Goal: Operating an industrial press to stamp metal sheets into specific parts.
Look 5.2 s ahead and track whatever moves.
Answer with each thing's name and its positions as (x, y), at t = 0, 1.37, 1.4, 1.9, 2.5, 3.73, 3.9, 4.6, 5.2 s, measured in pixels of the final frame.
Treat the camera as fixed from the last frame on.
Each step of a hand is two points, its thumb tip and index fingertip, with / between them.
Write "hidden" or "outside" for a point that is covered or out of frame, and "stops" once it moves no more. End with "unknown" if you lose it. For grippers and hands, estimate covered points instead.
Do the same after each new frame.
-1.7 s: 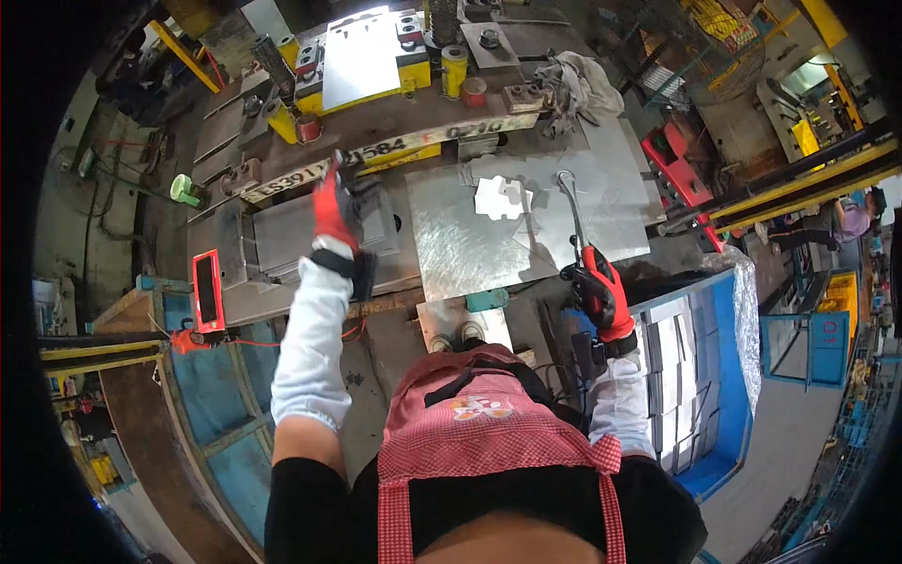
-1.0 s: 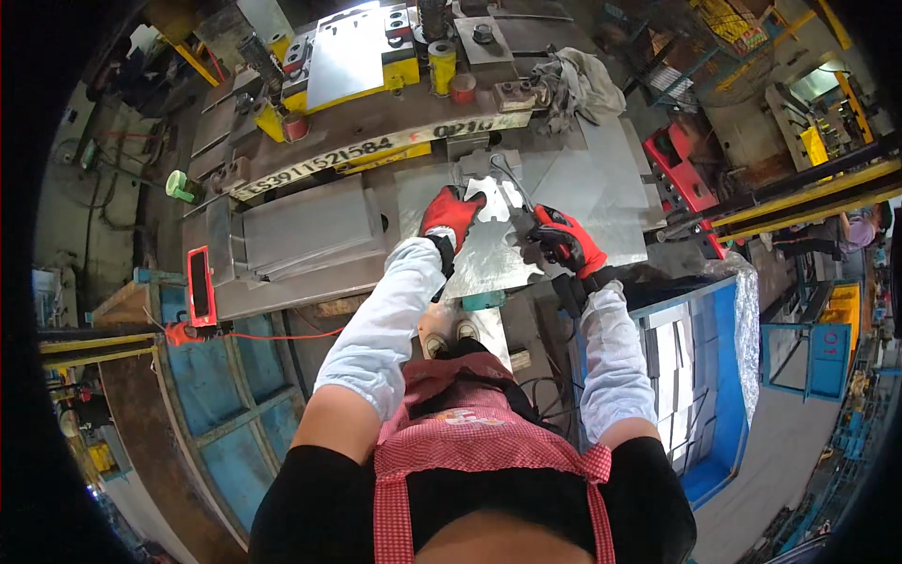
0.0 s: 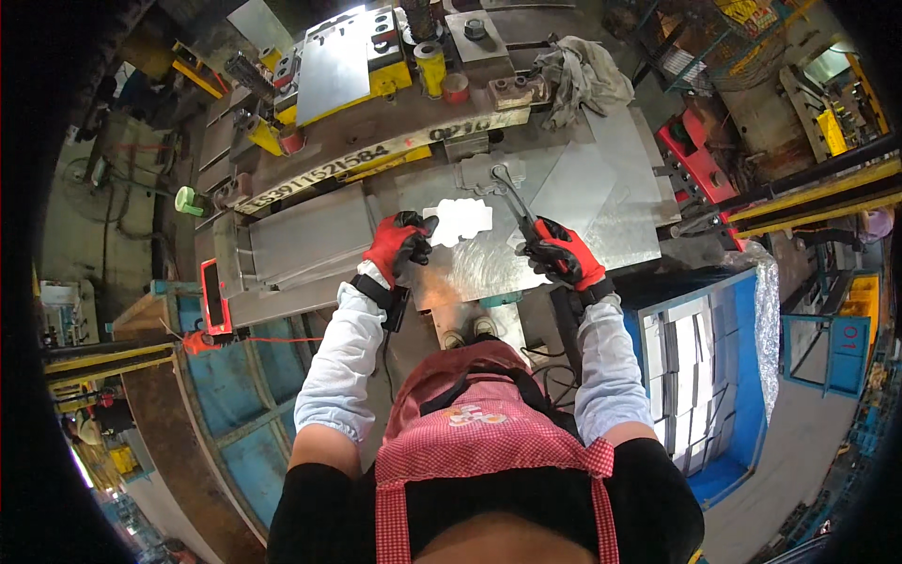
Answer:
long metal pickup tool: (519, 207) (576, 288) (577, 287) (617, 290) (658, 222) (593, 201) (587, 199) (590, 197) (572, 198)
dull gray notched metal sheet: (574, 190) (566, 210) (567, 209) (590, 213) (618, 155) stops
small stamped metal part: (458, 221) (490, 166) stops
left hand: (424, 227)/(425, 224) (469, 228)/(466, 212) (474, 235)/(471, 218) (550, 241)/(561, 236) (577, 237)/(578, 230) (304, 317)/(283, 298) (304, 319)/(283, 301) (307, 314)/(282, 294) (303, 315)/(280, 295)
right hand: (543, 238)/(532, 224) (589, 327)/(587, 305) (589, 327)/(587, 306) (621, 342)/(624, 334) (651, 253)/(653, 253) (569, 227)/(574, 220) (567, 227)/(572, 219) (567, 227)/(577, 215) (550, 235)/(576, 215)

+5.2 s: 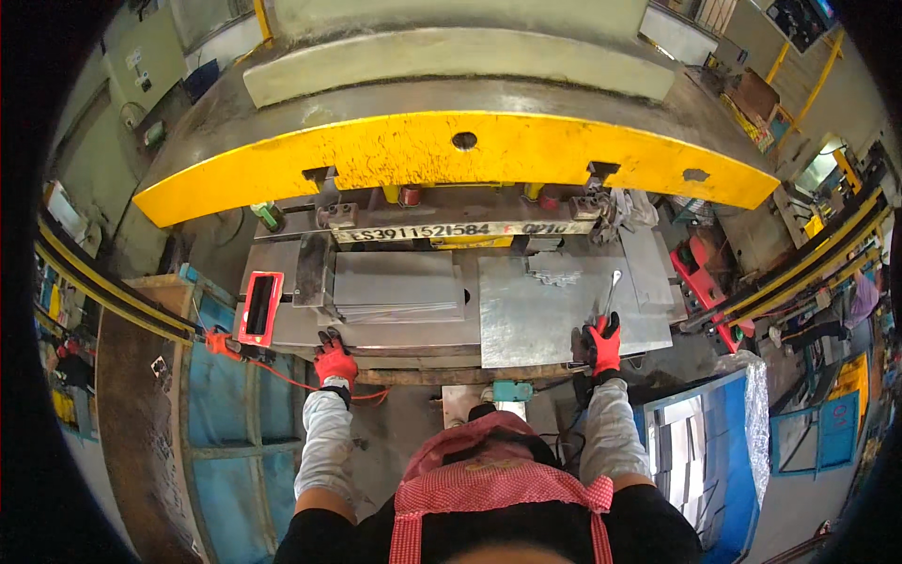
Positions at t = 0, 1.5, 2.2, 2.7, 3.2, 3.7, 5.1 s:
long metal pickup tool: (609, 300) (511, 133) (579, 290) (598, 294) (615, 312) stops
rectangular metal sheet: hidden (467, 148) (467, 146) (466, 128) stops
small stamped metal part: hidden (475, 105) (551, 263) (558, 266) stops
left hand: (348, 357)/(330, 331) (451, 190)/(472, 190) (465, 178)/(491, 190) (465, 152)/(488, 157) (433, 290)/(431, 279) (386, 366)/(379, 331) (383, 359)/(377, 328)
right hand: (589, 328)/(608, 315) (521, 181)/(513, 175) (576, 320)/(573, 318) (594, 326)/(593, 310) (602, 333)/(601, 335) stops

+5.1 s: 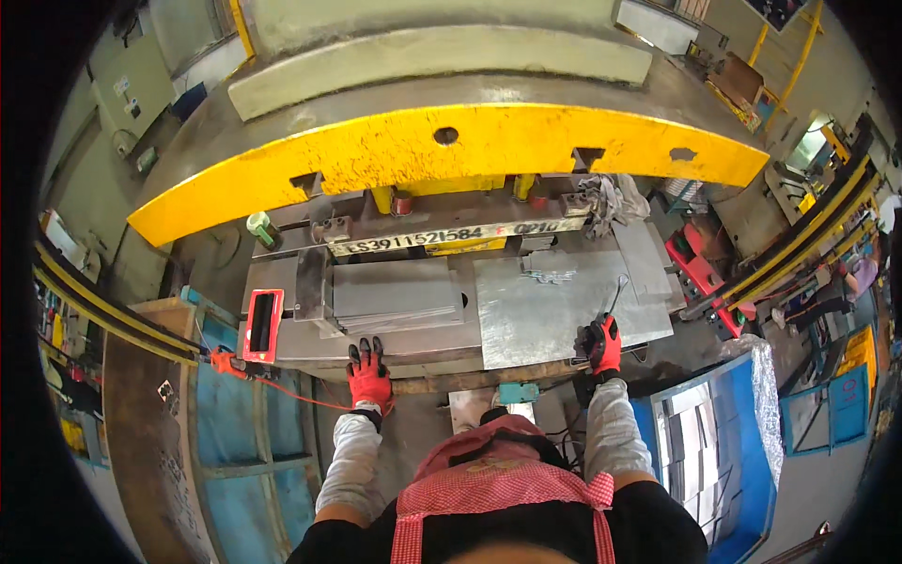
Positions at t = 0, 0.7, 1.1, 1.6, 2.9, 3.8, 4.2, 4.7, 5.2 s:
long metal pickup tool: (613, 305) (607, 283) (474, 140) (578, 257) (470, 273) (547, 307) (511, 233) (522, 226) (619, 298)
rectangular metal sheet: (449, 133) (449, 133) (449, 133) (442, 138) (171, 478) hidden hidden hidden hidden
rectangular metal sheet: (395, 289) (395, 289) (395, 289) (395, 289) (395, 289) (443, 226) (450, 167) stops
small stamped metal part: hidden hidden (445, 125) (552, 215) (545, 264) stops
left hand: (384, 370)/(376, 340) (387, 372)/(379, 341) (403, 345)/(387, 341) (420, 165)/(441, 174) (272, 392)/(286, 376) (440, 282)/(446, 271) (435, 194)/(441, 192) (438, 211)/(455, 211) (436, 209)/(461, 212)
right hand: (596, 323)/(601, 327) (590, 316)/(599, 299) (480, 166)/(477, 164) (579, 299)/(578, 275) (494, 298)/(488, 295) (579, 352)/(556, 327) (540, 269)/(526, 256) (539, 274)/(530, 255) (601, 319)/(606, 321)

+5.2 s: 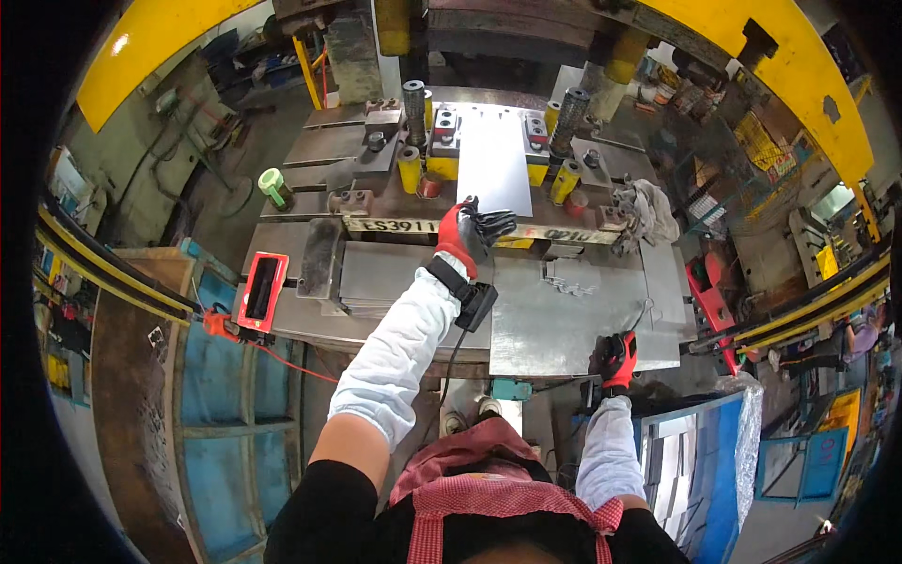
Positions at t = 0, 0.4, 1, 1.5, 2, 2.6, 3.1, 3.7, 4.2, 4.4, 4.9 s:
long metal pickup tool: (637, 321) (636, 322) (639, 324) (637, 324) (593, 230) (618, 267) (598, 302) (625, 318) stops
rectangular metal sheet: (493, 162) (493, 161) (495, 176) (494, 158) (495, 160) (492, 167) (496, 157) (495, 141) stops
small stamped metal part: hidden hidden hidden hidden hidden (588, 210) (573, 274) stops
left hand: (470, 197)/(495, 205) (470, 195)/(495, 201) (471, 198)/(492, 202) (466, 195)/(487, 197) (469, 192)/(499, 203) (467, 203)/(487, 210) (470, 188)/(487, 185) (459, 197)/(480, 204) (403, 364)/(400, 329) stops
right hand: (615, 339)/(619, 342) (620, 336)/(621, 344) (619, 341)/(621, 346) (618, 338)/(618, 343) (581, 274)/(594, 242) (613, 311)/(618, 280) (595, 325)/(587, 334) (615, 336)/(606, 343) (610, 335)/(610, 339) stops

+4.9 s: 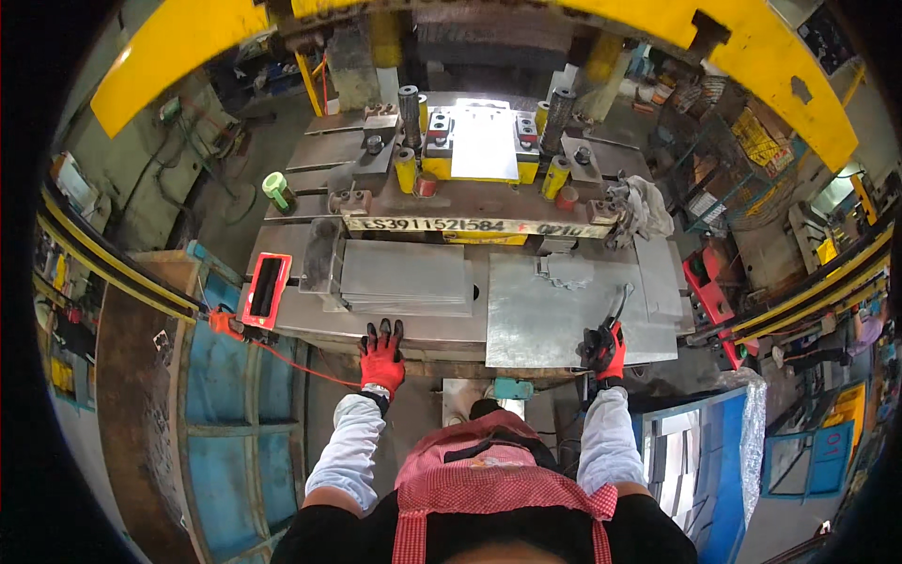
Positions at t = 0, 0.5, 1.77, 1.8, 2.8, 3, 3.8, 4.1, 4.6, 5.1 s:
long metal pickup tool: (620, 310) (621, 311) (526, 136) (543, 141) (612, 301) (614, 312) (623, 316) stops
rectangular metal sheet: (483, 141) (483, 141) (483, 141) (483, 141) (480, 123) (476, 122) (484, 120) stops
small stamped metal part: hidden hidden (490, 97) (505, 97) (570, 268) stops
left hand: (399, 357)/(398, 323) (399, 355)/(399, 323) (441, 322)/(430, 310) (442, 312)/(433, 305) (471, 145)/(485, 145) (464, 145)/(483, 143) (376, 358)/(368, 326) stops
right hand: (605, 327)/(606, 329) (605, 328)/(608, 332) (543, 171)/(536, 168) (542, 180)/(537, 171) (602, 338)/(607, 321) (610, 347)/(604, 341) (604, 342)/(608, 335) (604, 341)/(608, 338) (605, 339)/(610, 331) (602, 340)/(618, 326)

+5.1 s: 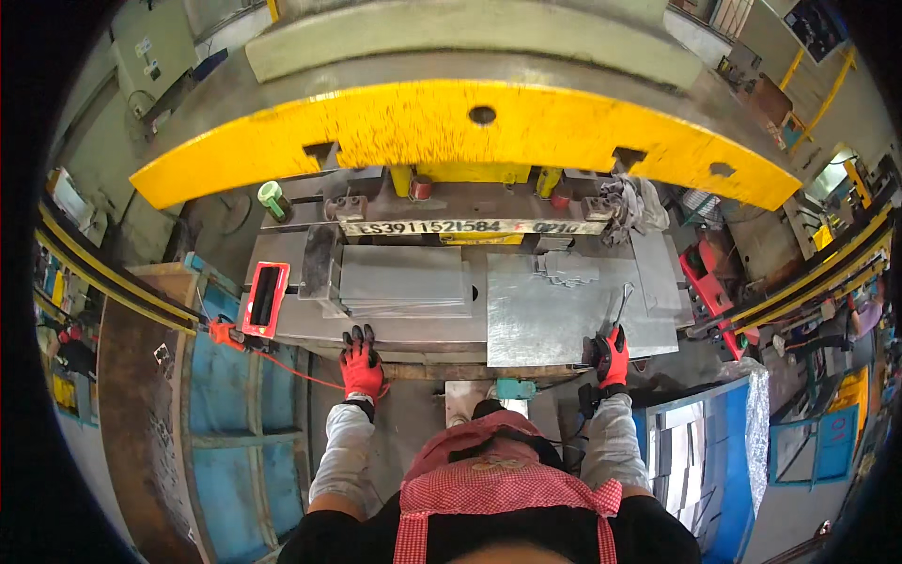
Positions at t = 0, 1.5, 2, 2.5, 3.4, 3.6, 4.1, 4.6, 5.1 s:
long metal pickup tool: (620, 310) (507, 137) (607, 286) (558, 277) (477, 264) (483, 251) (548, 312) (534, 227) (543, 224)
rectangular metal sheet: (477, 122) (477, 122) (471, 122) (421, 307) hidden hidden hidden hidden hidden
rectangular metal sheet: (402, 275) (402, 275) (402, 275) (402, 275) (402, 275) (377, 265) (432, 240) (482, 152) (477, 158)
small stamped metal part: hidden (484, 115) (588, 247) hidden hidden hidden (565, 259) hidden hidden
left hand: (376, 358)/(368, 332) (398, 345)/(382, 328) (454, 142)/(470, 153) (353, 377)/(356, 371) (405, 358)/(421, 355) (418, 306)/(440, 296) (447, 304)/(444, 279) (453, 173)/(463, 172) (459, 196)/(484, 198)
right hand: (602, 335)/(618, 321) (509, 169)/(510, 167) (602, 323)/(603, 303) (614, 315)/(605, 316) (500, 284)/(496, 282) (508, 282)/(502, 274) (581, 356)/(559, 329) (559, 270)/(547, 253) (562, 271)/(555, 254)

